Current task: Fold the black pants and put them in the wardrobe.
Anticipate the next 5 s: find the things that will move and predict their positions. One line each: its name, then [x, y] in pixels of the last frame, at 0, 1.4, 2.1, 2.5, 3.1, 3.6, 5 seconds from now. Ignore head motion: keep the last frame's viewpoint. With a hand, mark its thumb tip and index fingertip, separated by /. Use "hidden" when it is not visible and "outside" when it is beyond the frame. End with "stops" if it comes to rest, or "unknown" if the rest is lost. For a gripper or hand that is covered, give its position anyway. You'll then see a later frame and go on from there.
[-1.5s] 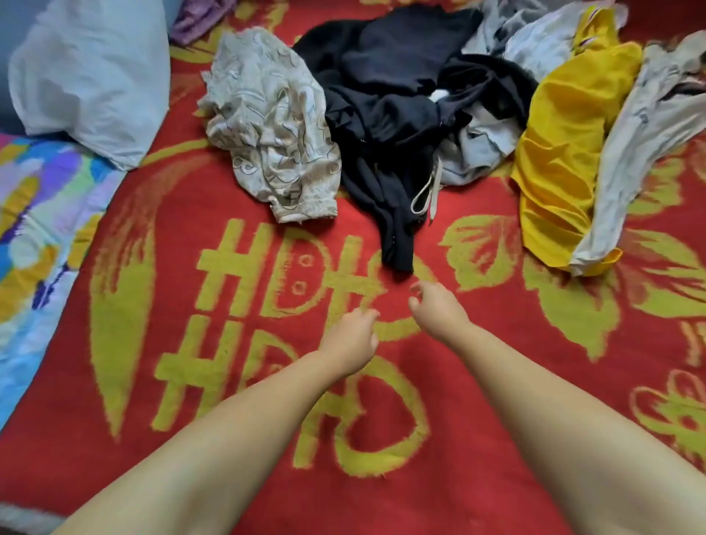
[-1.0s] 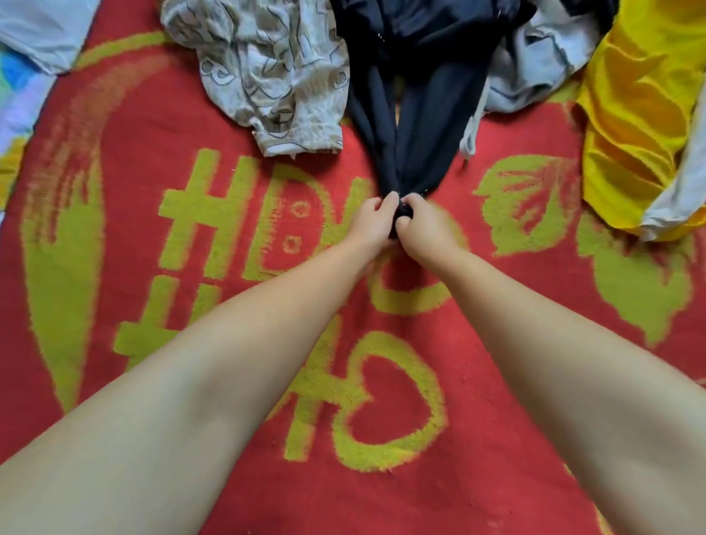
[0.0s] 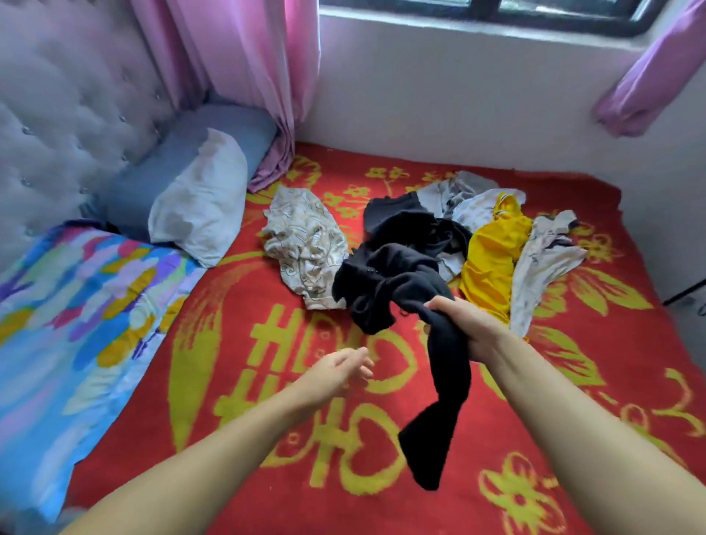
black long-sleeved garment: [403, 289] [469, 288] [381, 252] [398, 300] [449, 337] [415, 300] [406, 311]
left hand: [370, 359]/[374, 366] [395, 187]/[431, 187] [318, 114]/[333, 126] [424, 146]/[491, 118] [347, 230]/[380, 204] [281, 167]/[301, 151] [459, 116]/[457, 120]
right hand: [422, 308]/[419, 304] [584, 76]/[572, 74] [598, 137]/[588, 147] [479, 142]/[465, 154] [617, 103]/[601, 104] [678, 76]/[628, 134] [454, 275]/[441, 258]

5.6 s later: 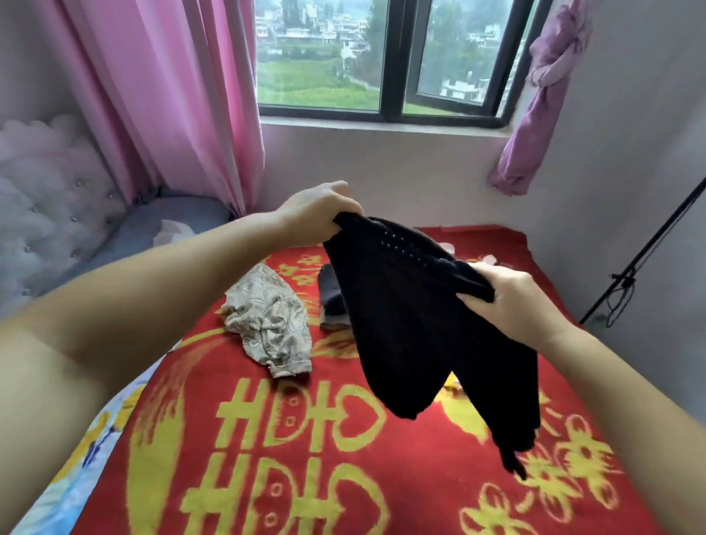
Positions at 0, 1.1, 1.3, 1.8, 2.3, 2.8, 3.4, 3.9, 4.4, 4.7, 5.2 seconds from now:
black long-sleeved garment: [425, 314] [339, 449] [343, 448] [343, 450] [343, 449] [333, 438] [333, 439] [352, 429] [360, 423] [356, 438] [366, 501]
left hand: [339, 223]/[360, 224] outside/[366, 505] outside/[350, 526] outside outside/[345, 529] [291, 490]/[294, 478] [258, 479]/[258, 481] [294, 415]/[304, 424] [294, 462]/[327, 437] [307, 475]/[334, 468] [335, 452]/[332, 448]
right hand: [460, 294]/[454, 275] [495, 483]/[498, 462] [480, 469]/[482, 470] [511, 518]/[528, 508] [499, 478]/[496, 479] [381, 373]/[388, 374] [307, 516]/[287, 495] [363, 479]/[371, 472] [338, 503]/[340, 455] [364, 498]/[344, 472] [405, 469]/[396, 459]

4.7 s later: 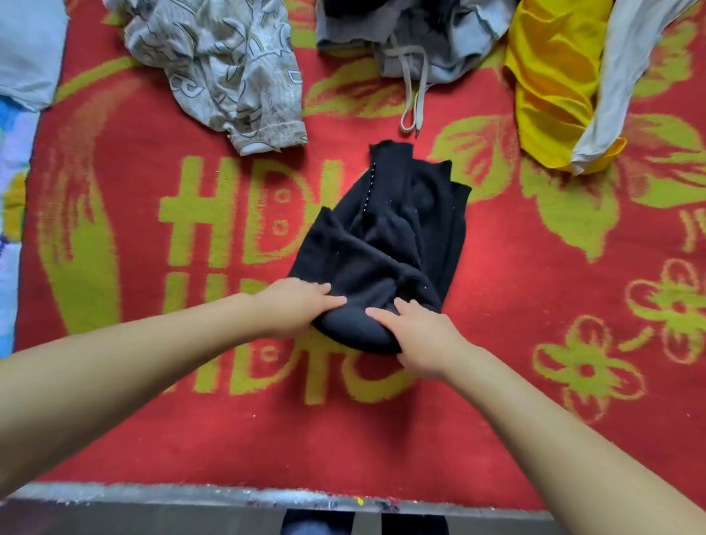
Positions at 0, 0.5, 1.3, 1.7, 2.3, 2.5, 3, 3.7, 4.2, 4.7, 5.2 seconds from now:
black long-sleeved garment: [386, 254] [399, 337] [405, 323] [405, 310] [93, 507] outside hidden outside outside outside outside
left hand: [308, 307]/[349, 293] [350, 275]/[346, 265] [368, 396]/[394, 340] [365, 336]/[391, 300] outside/[49, 461] outside unknown
right hand: [397, 339]/[365, 302] [463, 298]/[447, 279] [408, 416]/[410, 343] [424, 354]/[411, 303] [235, 466]/[104, 430] outside unknown

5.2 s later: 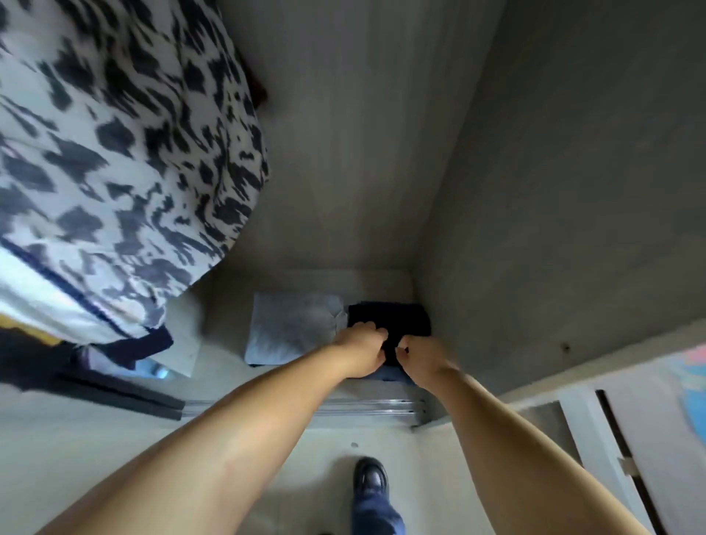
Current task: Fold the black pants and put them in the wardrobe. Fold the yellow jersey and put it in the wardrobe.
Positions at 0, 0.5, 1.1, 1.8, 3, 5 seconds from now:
left hand: [380, 348]/[379, 336] [540, 505]/[515, 497] unknown
right hand: [400, 345]/[402, 351] [597, 526]/[578, 515] unknown

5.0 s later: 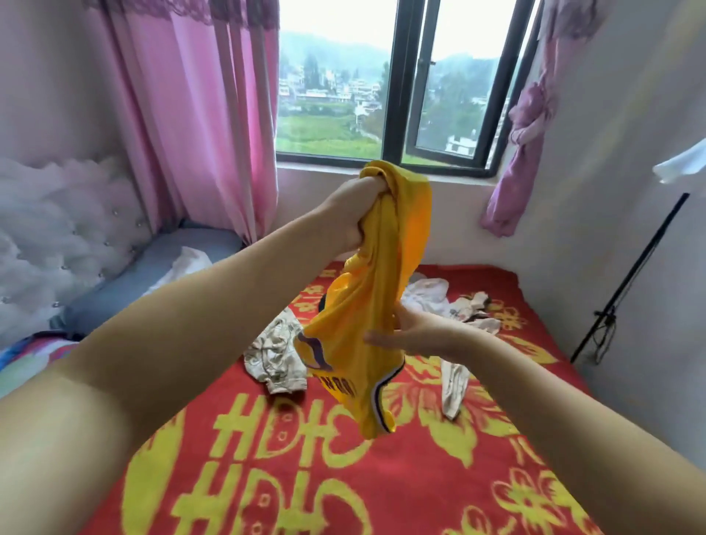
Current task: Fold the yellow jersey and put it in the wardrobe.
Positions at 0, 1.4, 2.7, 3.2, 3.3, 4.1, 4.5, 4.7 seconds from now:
yellow Lakers jersey: [370, 303] [368, 360] [353, 352] [367, 340] [371, 334] [358, 336] [352, 353] [362, 361]
left hand: [394, 192]/[396, 200] [340, 261]/[343, 264] [365, 231]/[367, 237] [276, 201]/[288, 209] [272, 190]/[288, 184] [304, 185]/[288, 203] [334, 223]/[333, 234] [384, 225]/[385, 233]
right hand: [361, 335]/[366, 302] [417, 286]/[423, 296] [420, 252]/[407, 245] [438, 216]/[426, 221] [425, 217]/[421, 217] [455, 202]/[441, 212] [427, 236]/[429, 246] [358, 195]/[368, 233]

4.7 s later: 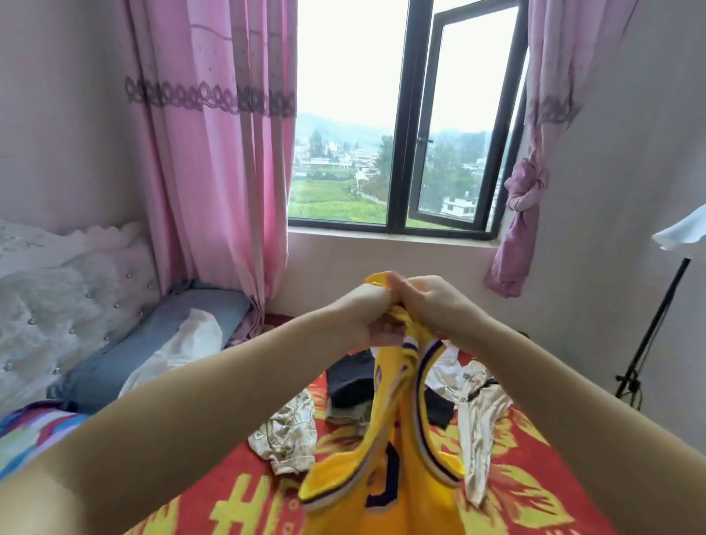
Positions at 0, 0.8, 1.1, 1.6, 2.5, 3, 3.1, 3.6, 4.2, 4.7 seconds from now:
yellow Lakers jersey: [392, 447] [417, 400] [412, 430] [412, 363] outside outside outside [383, 534] outside outside
left hand: [408, 301]/[411, 310] [419, 289]/[413, 274] [424, 313]/[410, 304] [418, 307]/[396, 297] outside outside outside outside outside outside
right hand: [384, 274]/[393, 309] [482, 296]/[463, 302] [455, 316]/[446, 322] [451, 296]/[439, 301] outside [401, 451]/[394, 433] [399, 444]/[394, 426] [408, 427]/[407, 428] [422, 496]/[409, 470] outside

